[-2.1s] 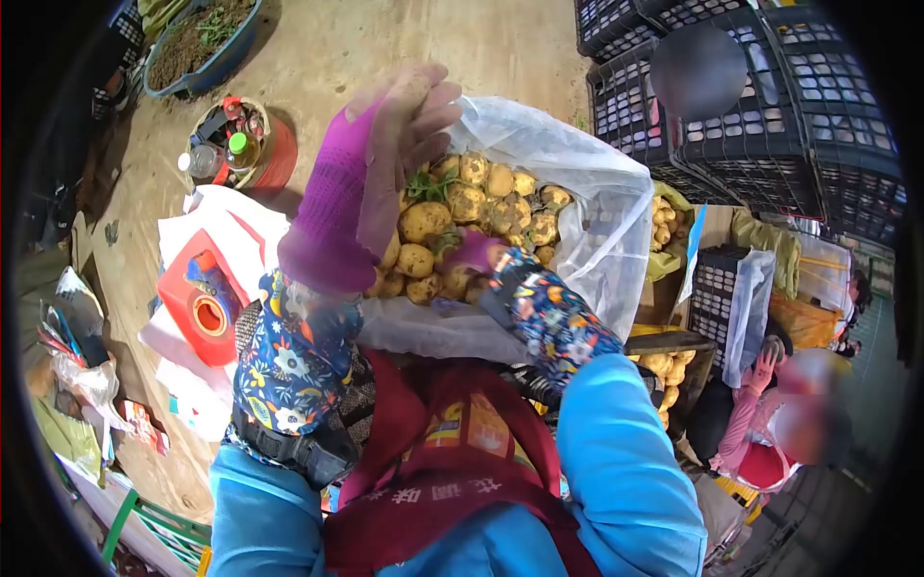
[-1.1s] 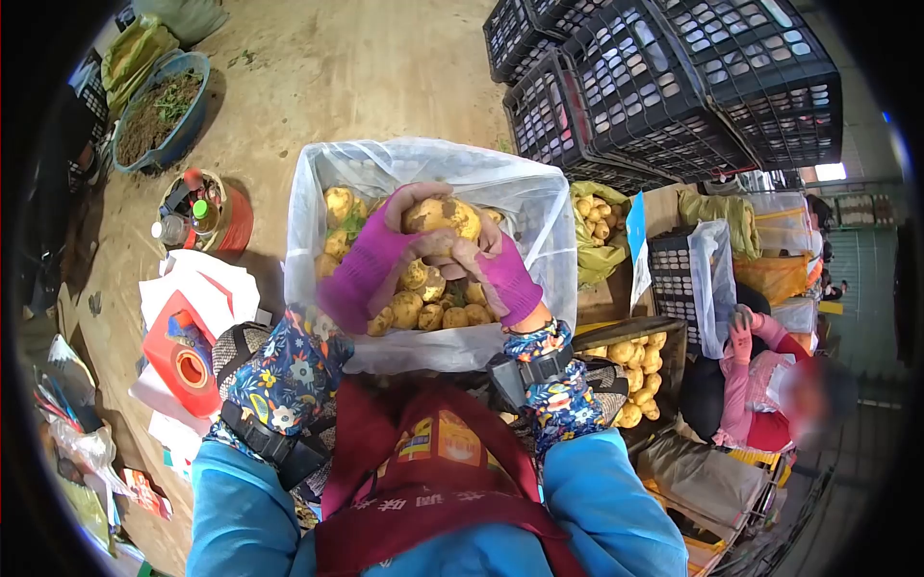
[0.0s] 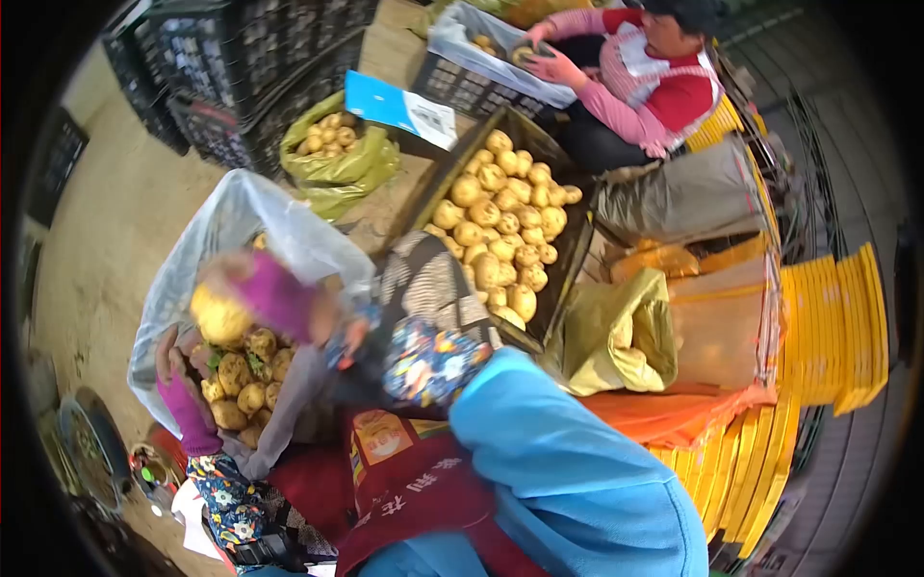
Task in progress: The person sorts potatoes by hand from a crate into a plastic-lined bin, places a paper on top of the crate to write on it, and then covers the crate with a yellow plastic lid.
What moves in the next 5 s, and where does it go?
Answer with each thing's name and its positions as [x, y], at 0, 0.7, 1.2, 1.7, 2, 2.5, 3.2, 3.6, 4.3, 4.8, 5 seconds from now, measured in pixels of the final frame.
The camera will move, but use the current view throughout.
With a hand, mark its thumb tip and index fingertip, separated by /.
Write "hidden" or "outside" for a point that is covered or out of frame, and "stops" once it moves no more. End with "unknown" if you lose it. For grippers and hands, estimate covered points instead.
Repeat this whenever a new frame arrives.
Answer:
large oval potato with dirt patches: [219, 313] [487, 300] hidden hidden hidden hidden hidden hidden [473, 297] stops
round yellow potato: [232, 375] [232, 375] [232, 375] [232, 374] [190, 350] [116, 393] [153, 392] [200, 347] [436, 316] [526, 302] [526, 302]
long pale potato: hidden hidden hidden [231, 413] [231, 413] [231, 413] [172, 351] [199, 310] [518, 289] [500, 297] [499, 299]
left hand: [174, 349]/[176, 330] [194, 381]/[195, 371] [132, 395]/[145, 376] [96, 424]/[112, 389] [152, 390]/[133, 376] [111, 417]/[104, 391] [148, 403]/[117, 394] [168, 363]/[172, 331] [180, 390]/[185, 374] [183, 404]/[187, 390] [185, 399]/[188, 384]
right hand: [212, 292]/[206, 280] [498, 279]/[501, 279] [502, 209]/[491, 196] [262, 411]/[239, 400] [185, 375]/[180, 366] [228, 379]/[215, 355] [180, 366]/[165, 335] [204, 339]/[190, 301] [518, 280]/[524, 284] [513, 263]/[515, 257] [502, 277]/[500, 277]

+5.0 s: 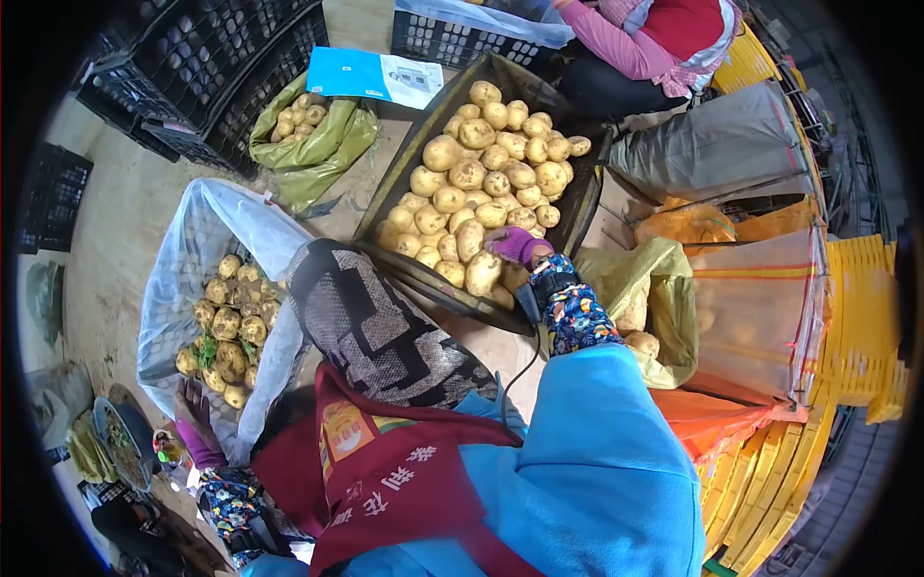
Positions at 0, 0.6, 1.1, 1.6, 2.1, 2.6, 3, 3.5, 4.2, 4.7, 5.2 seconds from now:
long pale potato: [482, 273] [467, 244] hidden hidden hidden hidden hidden hidden hidden hidden hidden
large spotted yellow potato: [230, 361] [230, 361] [230, 361] [233, 372] [152, 350] [162, 355] [170, 348] [446, 175] [405, 243] [408, 238] [411, 224]
left hand: [175, 393]/[181, 379] [169, 407]/[172, 387] [111, 428]/[115, 404] [100, 438]/[105, 413] [121, 382]/[129, 362] [153, 370]/[137, 351] [138, 376]/[130, 357] [149, 379]/[150, 361] [171, 382]/[170, 370] [167, 374]/[167, 361] [169, 374]/[170, 363]
right hand: [485, 249]/[485, 247] [474, 258]/[491, 231] [337, 173]/[330, 139] [231, 373]/[216, 372] [142, 336]/[144, 337] [147, 340]/[141, 321] [182, 377]/[148, 327] [453, 159]/[447, 140] [394, 214]/[417, 211] [440, 254]/[439, 222] [400, 222]/[408, 201]

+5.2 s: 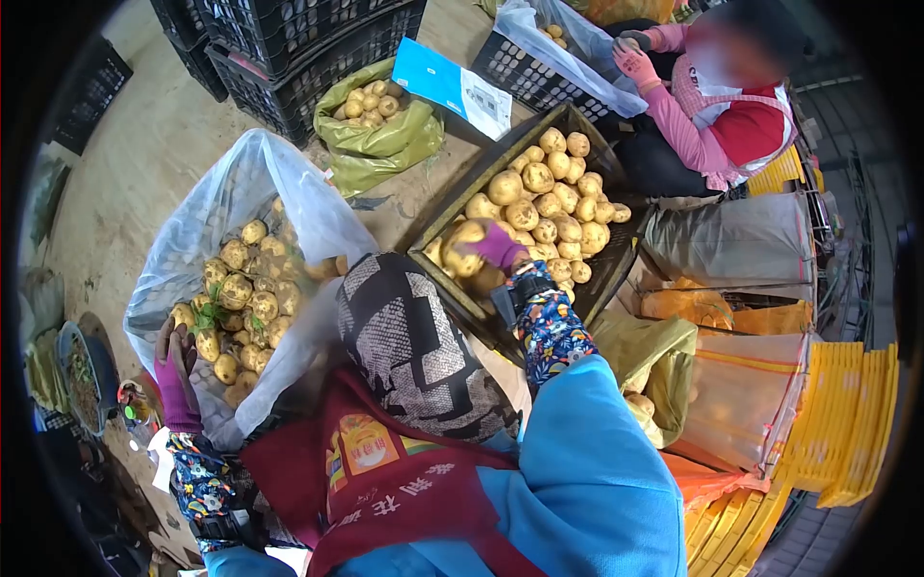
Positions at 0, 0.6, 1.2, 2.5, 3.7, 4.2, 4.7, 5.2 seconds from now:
large spotted yellow potato: [463, 248] [474, 221] stops
large oval yellow potato: hidden hidden hidden [101, 369] [138, 371] [157, 361] [111, 382] [126, 365]
left hand: [171, 333]/[172, 319] [166, 329]/[168, 314] [96, 374]/[105, 350] [85, 378]/[91, 350] [124, 370]/[126, 348] [159, 352]/[135, 325] [104, 385]/[91, 367] [118, 352]/[122, 340]
right hand: [457, 243]/[464, 224] [464, 273]/[496, 225] [239, 299]/[226, 285] [226, 399]/[222, 398] [150, 313]/[145, 300] [138, 304]/[140, 303] [238, 358]/[227, 352] [178, 342]/[152, 317]

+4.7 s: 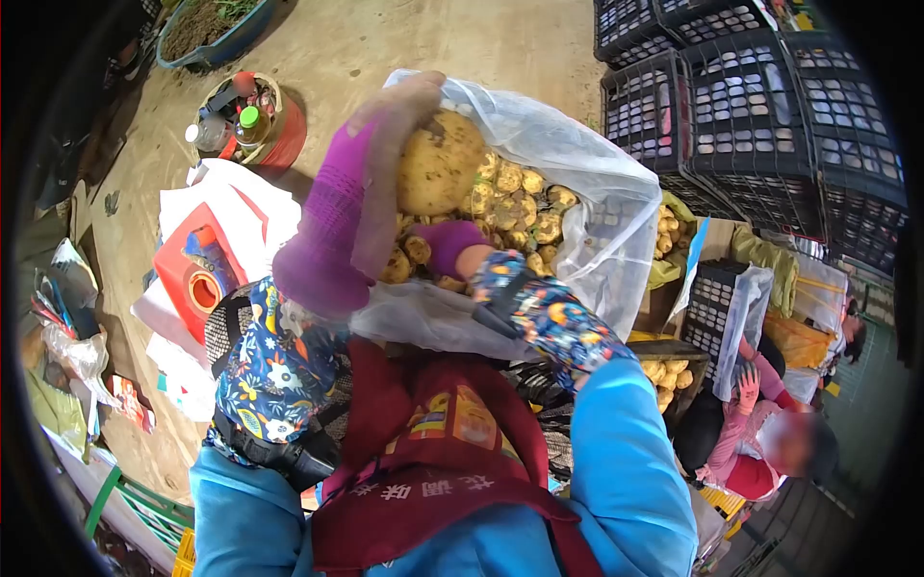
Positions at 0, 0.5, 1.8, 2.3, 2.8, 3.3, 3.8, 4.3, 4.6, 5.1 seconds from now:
large oval yellow potato: [439, 163] [452, 167] [494, 262] [580, 261] [689, 389] [598, 405] [599, 411] [591, 404] hidden hidden
small yellow potato: [516, 199] [492, 186] [623, 387] [615, 392] [609, 397] [609, 397] hidden hidden hidden hidden
left hand: [421, 143]/[428, 86] [496, 165]/[474, 137] [505, 267]/[538, 211] [624, 247]/[615, 217] [688, 395]/[705, 371] [730, 371]/[719, 338] [650, 276]/[631, 237] [546, 200]/[532, 164] [521, 206]/[516, 166] [460, 131]/[476, 113]
right hand: [431, 253]/[419, 230] [475, 214]/[488, 159] [617, 390]/[624, 378] [614, 395]/[620, 383] [644, 427]/[646, 411] [590, 409]/[615, 401] [593, 420]/[602, 398] [591, 415]/[598, 395] [582, 410]/[586, 390] [696, 358]/[712, 336]

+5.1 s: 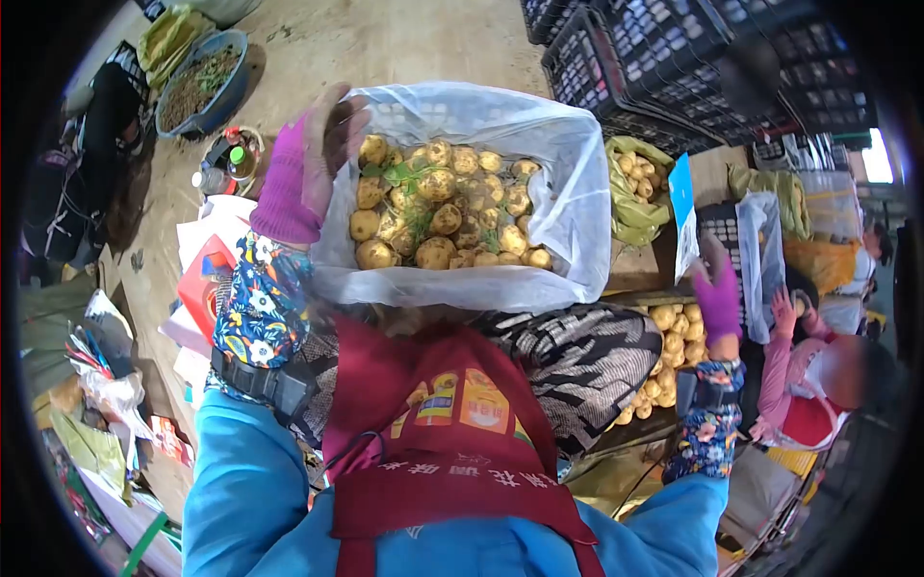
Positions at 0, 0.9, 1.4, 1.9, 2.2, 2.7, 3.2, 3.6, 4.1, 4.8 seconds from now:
large round yellow potato: [435, 254] [405, 130] [351, 78] [351, 82] [331, 72] [425, 168] [451, 220] [409, 183] [438, 207] [675, 260]
pale oval potato: hidden hidden hidden hidden hidden [493, 192] [660, 303] [730, 365] [611, 363] [611, 363]
dirt-speckled yellow potato: hidden hidden hidden hidden hidden [467, 138] [473, 160] [753, 321] [632, 348] hidden
left hand: [328, 92]/[351, 86] [422, 136]/[408, 81] [353, 46]/[383, 63] [325, 60]/[369, 66] [332, 64]/[349, 52] [454, 154]/[455, 113] [467, 181]/[484, 153] [376, 128]/[406, 123] [392, 138]/[419, 139] [624, 157]/[626, 163]
right hand: [684, 266]/[694, 240] [422, 151]/[416, 144] [467, 260]/[484, 249] [482, 216]/[488, 213] [456, 260]/[468, 235] [485, 144]/[459, 156] [484, 164]/[480, 150] [732, 327]/[733, 304] [630, 352]/[636, 342] [646, 369]/[663, 369]

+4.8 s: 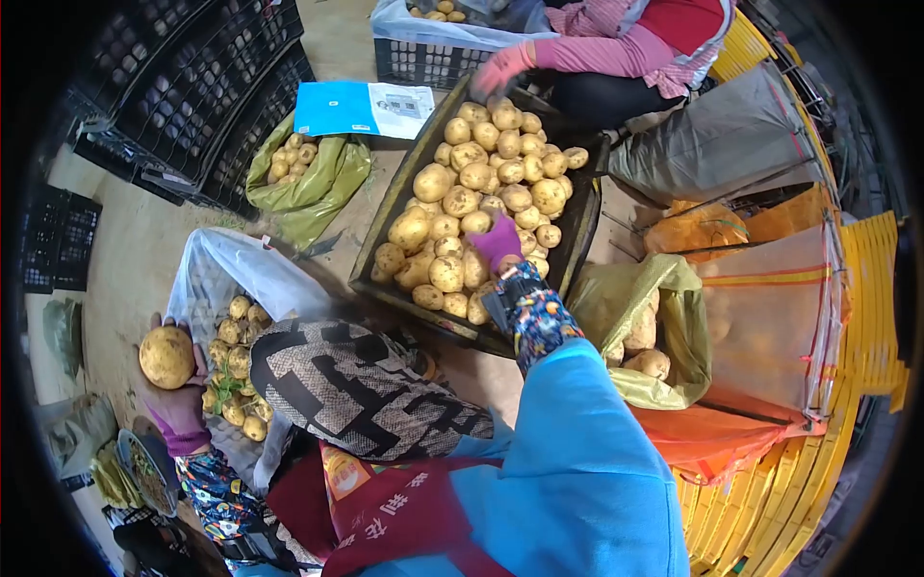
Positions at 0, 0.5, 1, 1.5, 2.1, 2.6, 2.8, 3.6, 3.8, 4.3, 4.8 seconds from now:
large round yellow potato: [167, 358] [303, 264] [497, 218] [477, 225] hidden hidden hidden hidden hidden hidden hidden
smooth round yellow potato: hidden hidden hidden hidden hidden [261, 374] [223, 372] [148, 463] [148, 462] [145, 472] [163, 429]
small oblong potato: hidden hidden hidden hidden hidden hidden hidden [249, 428] [251, 432] [236, 434] [154, 407]
left hand: [136, 351]/[154, 319] [312, 268]/[300, 228] [221, 270]/[254, 248] [159, 313]/[184, 287] [142, 448]/[147, 432] [130, 461]/[133, 440] [137, 452]/[140, 434] [129, 463]/[134, 449] [128, 463]/[134, 447] [127, 473]/[131, 455] [169, 425]/[145, 411]
right hand: [470, 236]/[489, 209] [506, 242]/[517, 225] [491, 223]/[506, 202] [475, 237]/[490, 204] [197, 280]/[193, 260] [262, 377]/[254, 365] [217, 376]/[221, 365] [252, 429]/[243, 416] [255, 417]/[241, 401] [242, 445]/[227, 434] [154, 425]/[153, 395]

